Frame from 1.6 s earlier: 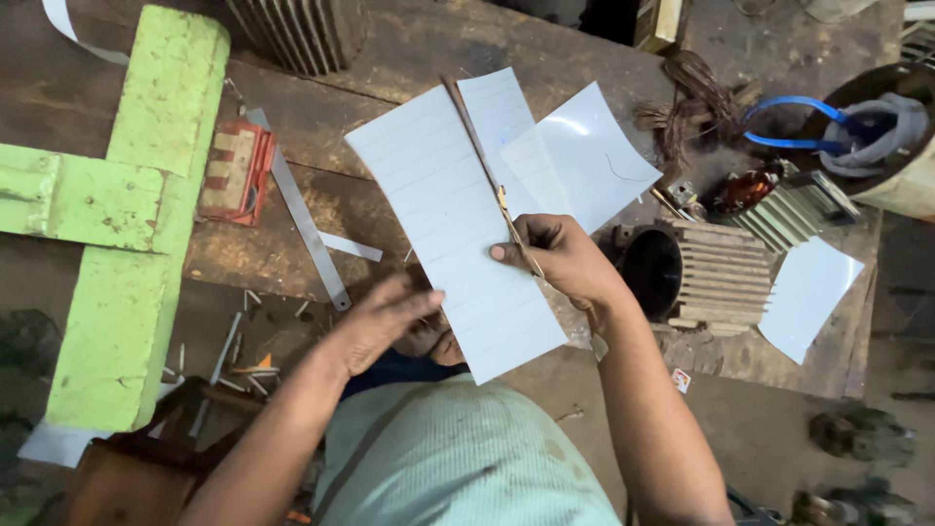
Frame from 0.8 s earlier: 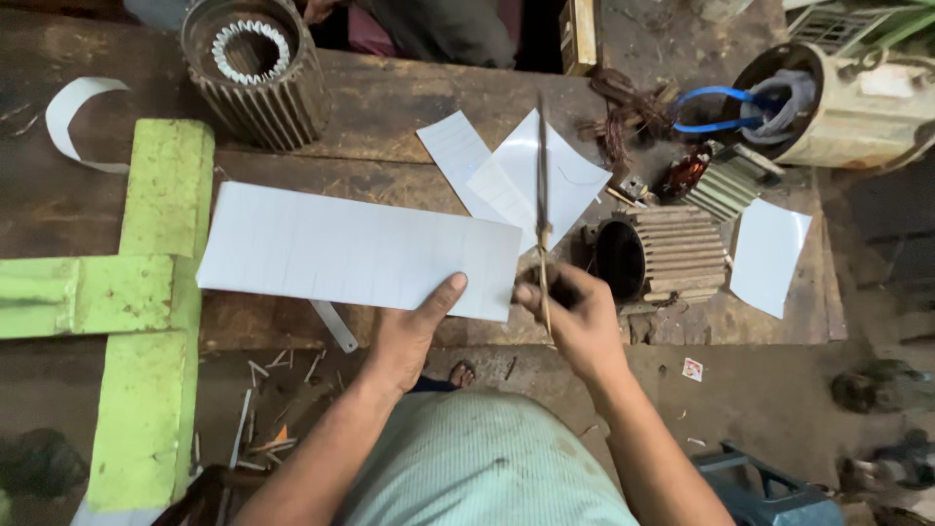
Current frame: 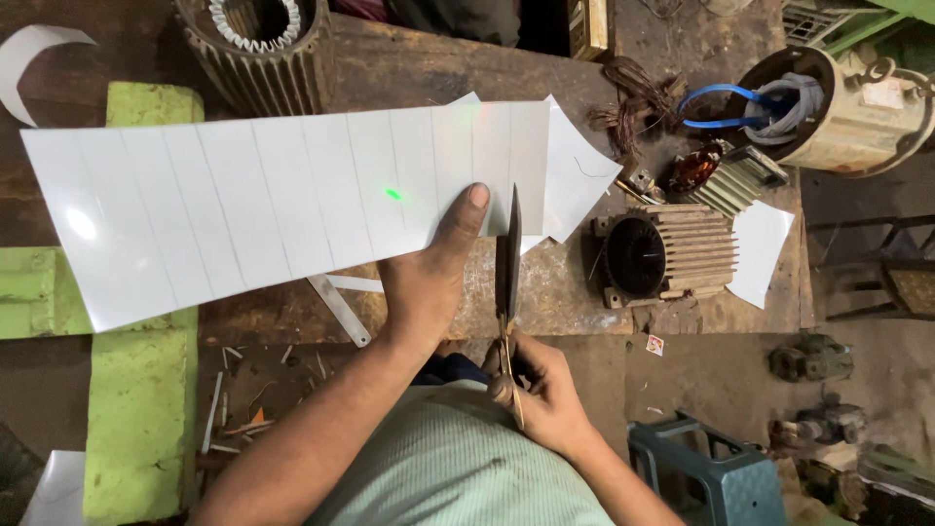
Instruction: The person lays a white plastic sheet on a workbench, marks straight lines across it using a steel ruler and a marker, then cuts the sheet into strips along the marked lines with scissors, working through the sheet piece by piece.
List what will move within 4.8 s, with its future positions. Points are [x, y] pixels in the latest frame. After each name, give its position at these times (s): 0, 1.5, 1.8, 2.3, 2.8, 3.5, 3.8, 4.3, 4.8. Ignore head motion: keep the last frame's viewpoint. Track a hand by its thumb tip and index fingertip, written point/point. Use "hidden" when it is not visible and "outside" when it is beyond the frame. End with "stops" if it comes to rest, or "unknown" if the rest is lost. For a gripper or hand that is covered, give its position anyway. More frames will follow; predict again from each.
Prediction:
white plastic sheet with marked lines: [299, 197] [347, 233] [340, 231] [355, 207] [371, 212] [355, 175] [351, 175] [355, 169] [374, 200]
large scissors with brass handles: [507, 307] [524, 294] [521, 296] [526, 284] [533, 277] [507, 310] [506, 310] [506, 304] [514, 295]
left hand: [479, 199]/[463, 185] [485, 254]/[470, 251] [483, 257]/[468, 250] [490, 249]/[469, 238] [494, 260]/[473, 258] [501, 203]/[485, 188] [498, 202]/[480, 182] [498, 199]/[484, 186] [478, 226]/[463, 212]
right hand: [491, 390]/[496, 374] [492, 372]/[504, 370] [489, 366]/[505, 372] [493, 347]/[507, 361] [508, 337]/[509, 347] [492, 391]/[491, 374] [486, 389]/[489, 374] [478, 374]/[491, 374] [489, 373]/[495, 367]

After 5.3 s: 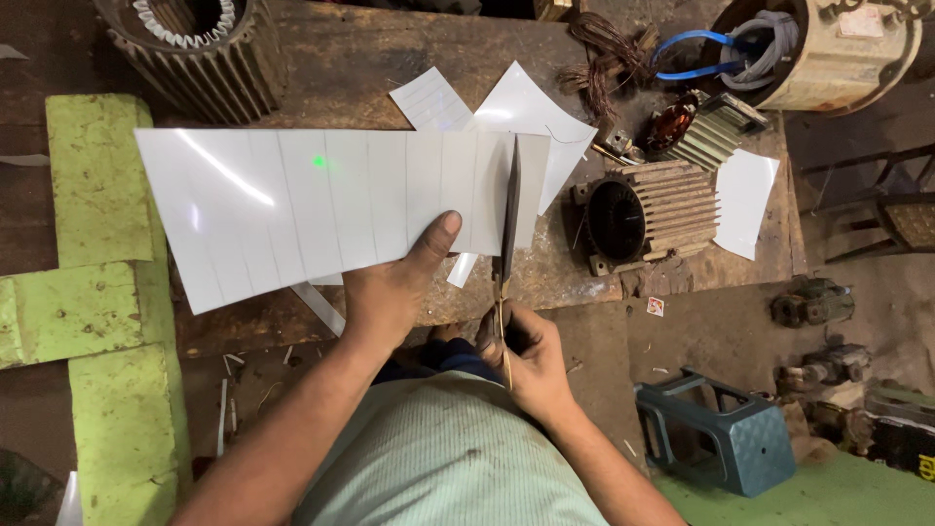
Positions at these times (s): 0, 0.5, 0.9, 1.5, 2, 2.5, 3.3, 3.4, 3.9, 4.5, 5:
white plastic sheet with marked lines: [348, 205] [356, 200] [322, 127] [332, 138] [355, 129] [357, 166] [391, 186] [383, 185] [354, 139] [360, 136] [373, 140]
large scissors with brass handles: [504, 267] [507, 254] [485, 290] [485, 287] [493, 282] [493, 273] [509, 251] [511, 244] [487, 286] [485, 279] [489, 274]
left hand: [452, 222]/[435, 216] [459, 222]/[443, 218] [443, 174]/[427, 158] [460, 164]/[443, 147] [440, 164]/[428, 163] [441, 195]/[431, 188] [464, 220]/[448, 213] [460, 220]/[448, 208] [448, 169]/[433, 161] [458, 168]/[443, 156] [428, 177]/[416, 168]
right hand: [480, 347]/[488, 345] [480, 320]/[486, 327] [478, 366]/[472, 349] [464, 365]/[473, 349] [470, 350]/[487, 353] [466, 344]/[481, 347] [483, 322]/[486, 324] [482, 313]/[488, 321] [473, 357]/[469, 342] [466, 357]/[472, 344] [467, 352]/[478, 349]

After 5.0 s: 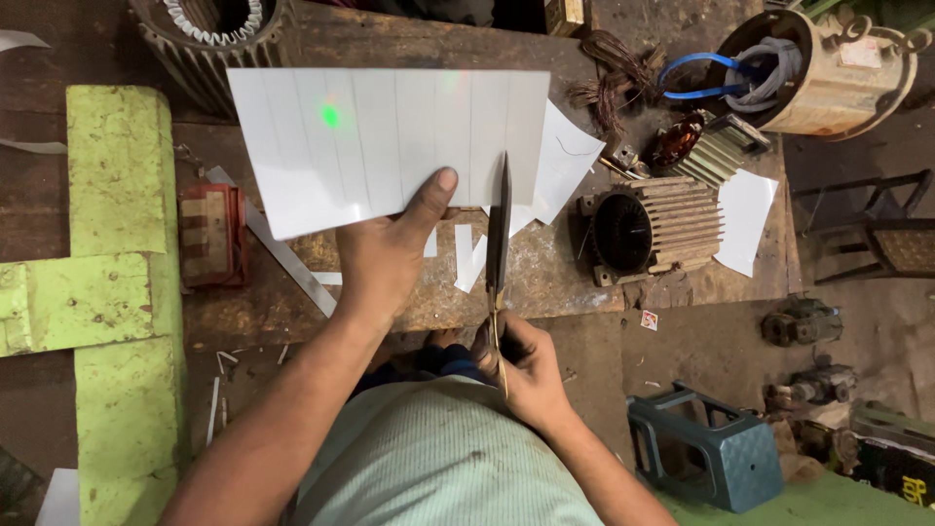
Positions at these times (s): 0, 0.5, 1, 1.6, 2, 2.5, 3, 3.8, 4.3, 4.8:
white plastic sheet with marked lines: [394, 143] [403, 170] [416, 183] [389, 163] [405, 144] [407, 142] [427, 169] [410, 162] [438, 142] [444, 144]
large scissors with brass handles: [497, 281] [500, 277] [508, 268] [512, 275] [492, 289] [491, 284] [501, 272] [518, 267] [492, 289] [496, 287]
left hand: [447, 182]/[433, 172] [454, 203]/[442, 196] [463, 218]/[452, 212] [454, 196]/[439, 181] [470, 180]/[457, 169] [471, 183]/[456, 175] [486, 210]/[472, 201] [439, 193]/[443, 180] [476, 172]/[468, 172] [480, 175]/[472, 166]
right hand: [474, 356]/[483, 354] [472, 346]/[488, 353] [475, 335]/[490, 344] [497, 341]/[485, 339] [471, 363]/[477, 353] [468, 357]/[478, 352] [472, 342]/[482, 348] [495, 333]/[496, 336] [475, 364]/[475, 354] [475, 363]/[481, 356]

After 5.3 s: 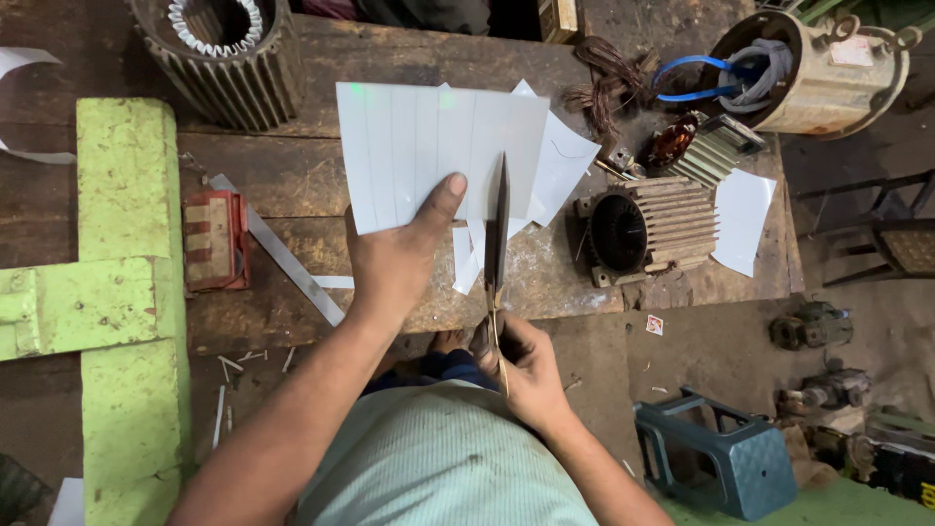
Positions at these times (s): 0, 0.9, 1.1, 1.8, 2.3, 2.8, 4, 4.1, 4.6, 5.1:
white plastic sheet with marked lines: [441, 153] [451, 182] [440, 173] [457, 136] [457, 138] [456, 141] [483, 184] [480, 189] [486, 137] [521, 140]
large scissors with brass handles: [495, 281] [508, 254] [515, 265] [490, 291] [490, 288] [489, 286] [515, 259] [520, 253] [520, 279] [526, 276]
left hand: [458, 186]/[443, 176] [468, 211]/[460, 206] [440, 194]/[443, 183] [466, 172]/[462, 172] [466, 174]/[463, 177] [464, 173]/[460, 178] [469, 201]/[460, 206] [472, 207]/[460, 211] [478, 165]/[467, 166] [515, 167]/[502, 167]
right hand: [475, 353]/[481, 351] [482, 317]/[485, 326] [490, 329]/[491, 333] [470, 364]/[474, 355] [470, 367]/[472, 355] [468, 360]/[474, 356] [486, 328]/[488, 332] [499, 320]/[492, 321] [528, 352]/[502, 338] [522, 353]/[514, 345]

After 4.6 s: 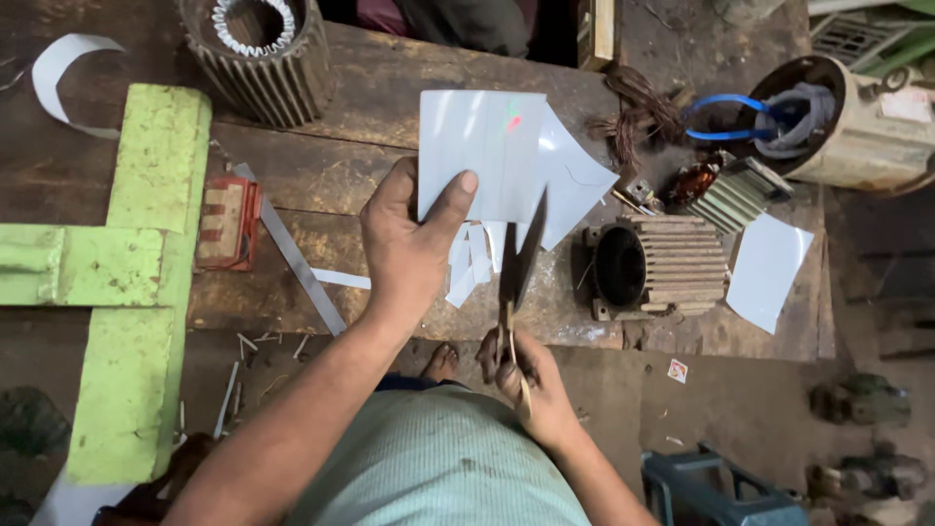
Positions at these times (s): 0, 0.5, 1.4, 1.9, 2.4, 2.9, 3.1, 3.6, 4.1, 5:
white plastic sheet with marked lines: [481, 153] [513, 160] [507, 172] [508, 190] [517, 211] [503, 211] [488, 174] [506, 154] [506, 151] [521, 194]
large scissors with brass handles: [510, 300] [519, 297] [517, 299] [517, 295] [524, 285] [525, 275] [528, 298] [515, 303] [514, 299] [529, 282]
left hand: [468, 180]/[460, 180] [502, 186]/[492, 185] [470, 162]/[463, 171] [473, 181]/[467, 190] [483, 198]/[476, 206] [484, 193]/[468, 203] [468, 161]/[455, 174] [484, 146]/[477, 161] [484, 145]/[479, 163] [502, 183]/[488, 188]
right hand: [504, 373]/[486, 356] [501, 374]/[500, 365] [498, 375]/[508, 373] [494, 366]/[506, 371] [496, 356]/[510, 364] [502, 335]/[504, 342] [522, 370]/[507, 358] [503, 380]/[500, 368] [496, 370]/[507, 374] [511, 357]/[514, 355]

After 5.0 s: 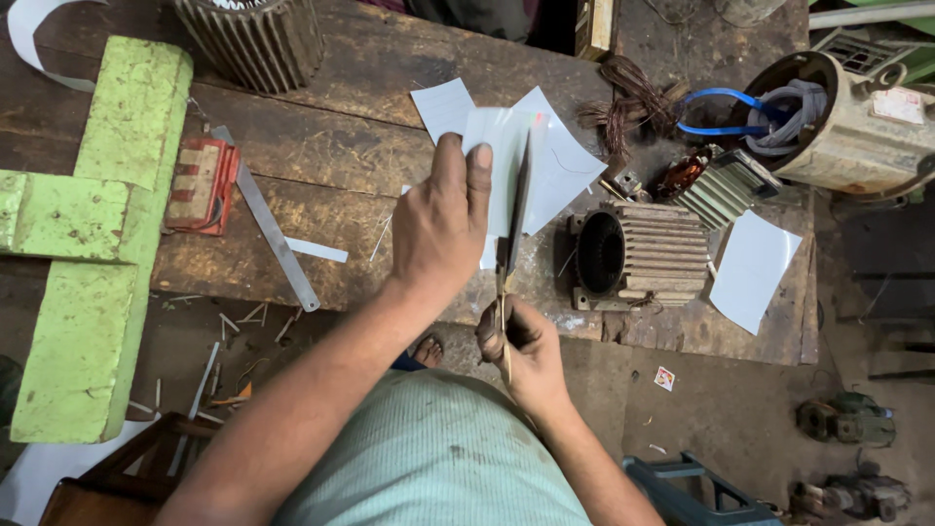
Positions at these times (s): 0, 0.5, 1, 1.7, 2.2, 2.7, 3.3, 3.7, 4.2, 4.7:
white plastic sheet with marked lines: [501, 169] [500, 178] [469, 133] [481, 126] [496, 161] [503, 177] [494, 186] [490, 179] [498, 128] [497, 121]
large scissors with brass handles: [507, 263] [513, 248] [491, 284] [484, 285] [494, 270] [500, 260] [505, 256] [502, 254] [489, 283] [485, 282]
left hand: [481, 155]/[469, 163] [486, 167]/[468, 170] [452, 121]/[445, 125] [460, 118]/[450, 114] [482, 155]/[470, 149] [493, 175]/[477, 170] [480, 163]/[468, 177] [473, 152]/[459, 164] [480, 109]/[467, 98] [479, 106]/[467, 102]
right hand: [484, 337]/[488, 338] [486, 322]/[490, 326] [480, 356]/[475, 350] [463, 357]/[477, 359] [465, 344]/[479, 348] [470, 331]/[477, 339] [474, 325]/[483, 333] [475, 315]/[489, 331] [468, 359]/[473, 353] [461, 352]/[475, 357]

